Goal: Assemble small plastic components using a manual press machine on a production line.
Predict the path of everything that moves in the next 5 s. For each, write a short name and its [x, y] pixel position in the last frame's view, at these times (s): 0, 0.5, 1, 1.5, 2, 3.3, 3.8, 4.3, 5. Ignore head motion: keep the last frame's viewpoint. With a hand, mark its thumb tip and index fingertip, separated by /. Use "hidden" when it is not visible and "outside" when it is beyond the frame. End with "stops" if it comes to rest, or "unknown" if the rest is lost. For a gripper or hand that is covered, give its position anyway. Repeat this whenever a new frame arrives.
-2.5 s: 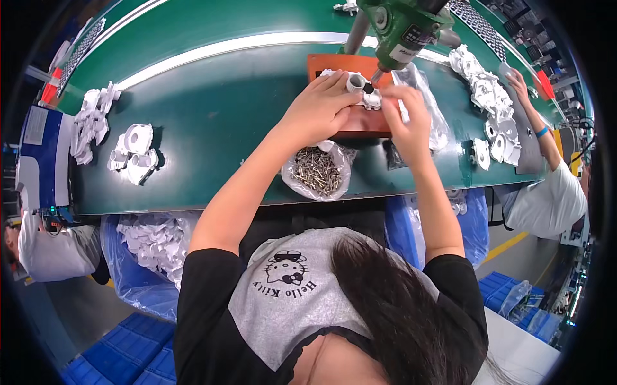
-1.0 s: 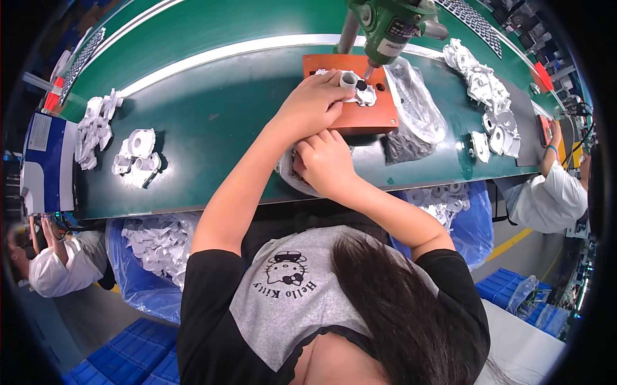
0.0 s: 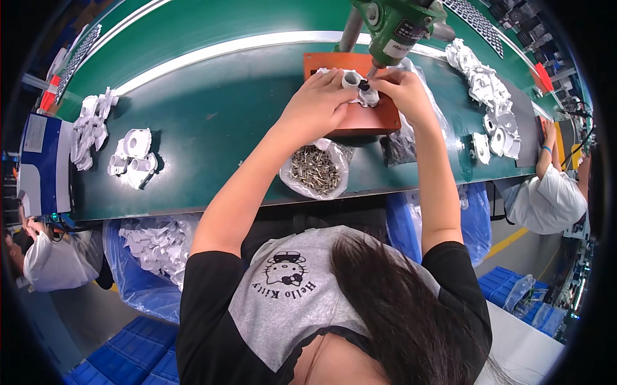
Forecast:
white plastic housing assembly: [355, 87] [356, 86] [354, 87] [363, 87] [364, 85] [265, 17] outside stops
white plastic cover: [138, 142] [138, 142] [138, 142] [138, 142] [138, 142] [138, 142] [141, 140] [152, 105] [304, 188]
white plastic housing with tube: [481, 147] [481, 147] [481, 147] hidden hidden [481, 146] [477, 138] [494, 142] [328, 169]
metal press lever: hidden hidden hidden outside [507, 24] hidden hidden hidden hidden
left hand: [343, 103]/[351, 93] [345, 101]/[353, 92] [343, 103]/[353, 86] [360, 114]/[359, 87] [357, 116]/[348, 84] [271, 30]/[263, 19] [131, 130]/[121, 119] [150, 106]/[146, 110] [302, 106]/[348, 135]
right hand: [373, 80]/[372, 79] [377, 75]/[378, 80] [357, 134]/[354, 126] unknown

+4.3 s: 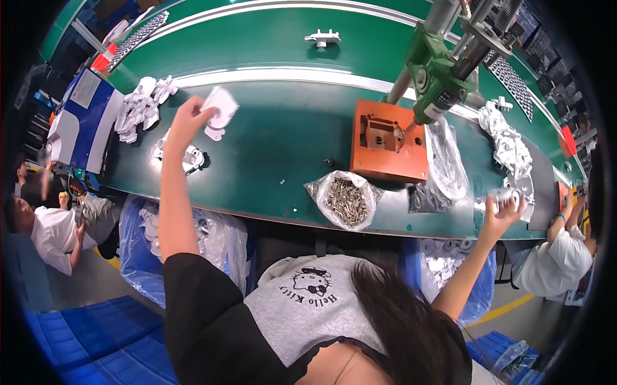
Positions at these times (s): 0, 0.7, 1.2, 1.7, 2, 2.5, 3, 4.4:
white plastic cover: [219, 109] [343, 211] [351, 191] [407, 174] [404, 147] [412, 140] [406, 138] [390, 138]
white plastic housing with tube: [505, 200] [359, 200] [358, 188] [378, 159] [380, 144] [390, 132] stops
left hand: [212, 108]/[206, 110] [351, 145]/[382, 177] [346, 150]/[374, 166] [384, 183]/[373, 163] [369, 162]/[374, 148] [387, 144]/[387, 139] [385, 147]/[384, 141] [371, 142]/[381, 139]
right hand: [488, 195]/[516, 191] [362, 224]/[359, 189] [355, 213]/[368, 170] [412, 200]/[410, 154] [446, 163]/[448, 155] [432, 175]/[426, 161] [435, 164]/[433, 151] [390, 167]/[391, 161]

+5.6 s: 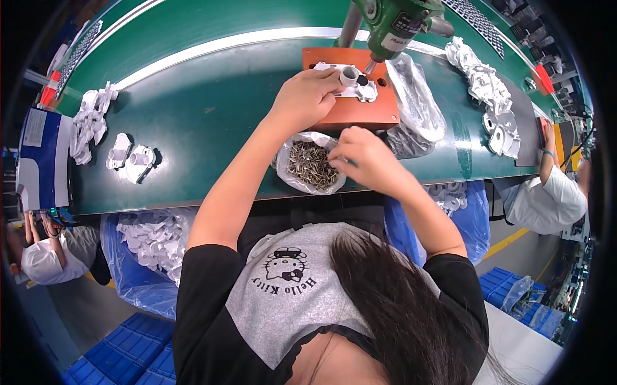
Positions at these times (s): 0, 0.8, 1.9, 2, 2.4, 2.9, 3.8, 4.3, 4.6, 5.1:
white plastic cover: [349, 84] [347, 80] [356, 78] [349, 76] [352, 73] [384, 85] outside stops
white plastic housing with tube: [352, 81] [348, 77] [358, 75] [352, 73] [355, 70] [388, 86] outside stops
white plastic cover: [139, 164] [139, 164] [139, 164] [139, 164] [139, 164] [139, 164] [136, 157] [265, 126] [307, 139] [342, 102]
white plastic housing with tube: [497, 140] [497, 140] [497, 140] [497, 140] [497, 140] [497, 140] [500, 142] [364, 128] [319, 138] [349, 105]
metal press lever: hidden hidden hidden hidden [465, 100] outside hidden hidden hidden hidden
left hand: [329, 92]/[337, 84] [328, 92]/[336, 86] [336, 94]/[341, 88] [333, 95]/[337, 90] [327, 97]/[338, 88] [337, 84]/[337, 64] [152, 133]/[139, 124] [250, 110]/[261, 98] [295, 117]/[305, 111] [313, 132]/[298, 113]
right hand: [338, 161]/[336, 155] [374, 76]/[373, 74] [423, 11]/[417, 11] outside [503, 214]/[490, 197] outside [489, 138]/[496, 139] [395, 140]/[390, 94] [341, 138]/[338, 95] [341, 140]/[355, 89]

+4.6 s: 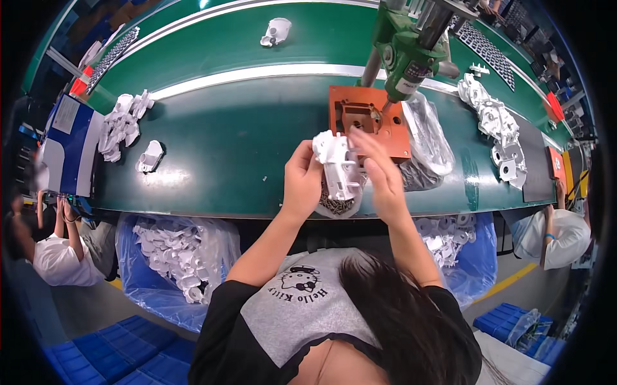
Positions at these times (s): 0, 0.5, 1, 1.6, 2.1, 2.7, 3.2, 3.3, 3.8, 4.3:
white plastic cover: [331, 166] [361, 137] [372, 124] [384, 117] [379, 116] [373, 117] stops
white plastic housing with tube: [340, 166] [366, 140] [372, 125] [384, 116] [379, 114] [372, 115] stops
small black plastic piece: hidden hidden hidden hidden [424, 130] [377, 118] stops
left hand: [321, 147]/[329, 143] [335, 161]/[324, 144] [342, 139]/[344, 131] [364, 128]/[364, 121] [358, 126]/[363, 119] [358, 133]/[357, 125] stops
right hand: [359, 168]/[358, 131] [359, 169]/[372, 126] [437, 134]/[433, 125] [423, 166]/[420, 157] [425, 128]/[425, 119] [381, 114]/[387, 111] [363, 163]/[366, 156] [344, 185]/[344, 179] [330, 186]/[330, 178] [321, 176]/[320, 170]

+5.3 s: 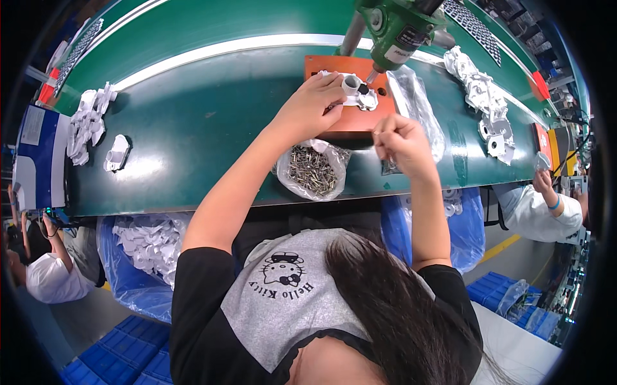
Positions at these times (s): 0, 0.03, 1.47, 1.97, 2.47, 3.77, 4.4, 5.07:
white plastic cover: [353, 91] [353, 92] [356, 85] [369, 81] [388, 77] outside stops
white plastic housing with tube: [355, 89] [355, 89] [357, 81] [371, 78] [391, 75] outside stops
white plastic cover: [117, 153] [117, 153] [117, 153] [117, 153] [117, 153] [117, 153] [153, 141] [260, 106]
white plastic housing with tube: [496, 145] [496, 145] [496, 145] [496, 145] [496, 145] [488, 147] [457, 129] [352, 131]
left hand: [340, 107]/[340, 98] [340, 108]/[340, 98] [344, 105]/[343, 97] [346, 106]/[348, 96] [340, 106]/[341, 99] [261, 43]/[253, 30] [143, 146]/[138, 144] [253, 112]/[254, 111]
right hand: [374, 134]/[379, 140] [383, 131]/[387, 135] [369, 110]/[369, 90] outside [511, 142]/[510, 135] [475, 147]/[485, 144] [460, 140]/[463, 129] [361, 135]/[344, 124]

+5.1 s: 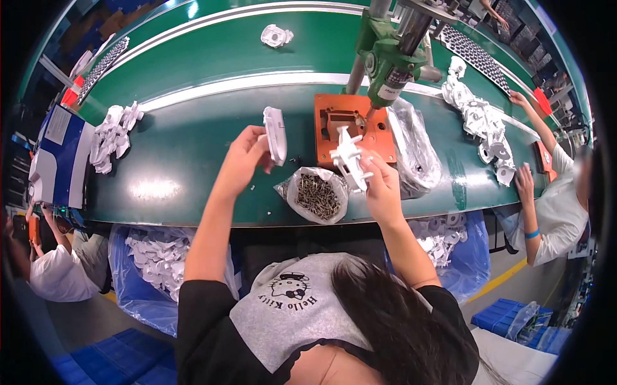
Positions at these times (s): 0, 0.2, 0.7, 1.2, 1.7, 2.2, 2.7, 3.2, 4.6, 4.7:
white plastic cover: [275, 135] [308, 153] [335, 171] [371, 172] [388, 146] [374, 123] [364, 122] [352, 122] stops
white plastic housing with tube: [351, 159] [321, 154] [339, 169] [354, 174] [371, 151] [366, 121] [361, 121] [353, 120] stops
small black plastic piece: hidden hidden hidden hidden hidden hidden [381, 125] [364, 122] stops
left hand: [268, 142]/[270, 141] [302, 159]/[308, 149] [325, 175]/[322, 177] [338, 208]/[343, 166] [339, 168]/[343, 153] [343, 135]/[347, 129] [340, 138]/[347, 131] [341, 143]/[348, 134] [336, 137]/[345, 130] [336, 137]/[344, 130]
right hand: [360, 163]/[346, 153] [337, 159]/[329, 146] [342, 174]/[331, 164] [358, 178]/[336, 175] [382, 179]/[373, 181] [420, 162]/[417, 157] [388, 125]/[390, 118] [368, 133]/[368, 127] [339, 191]/[339, 187] [357, 164]/[358, 164]

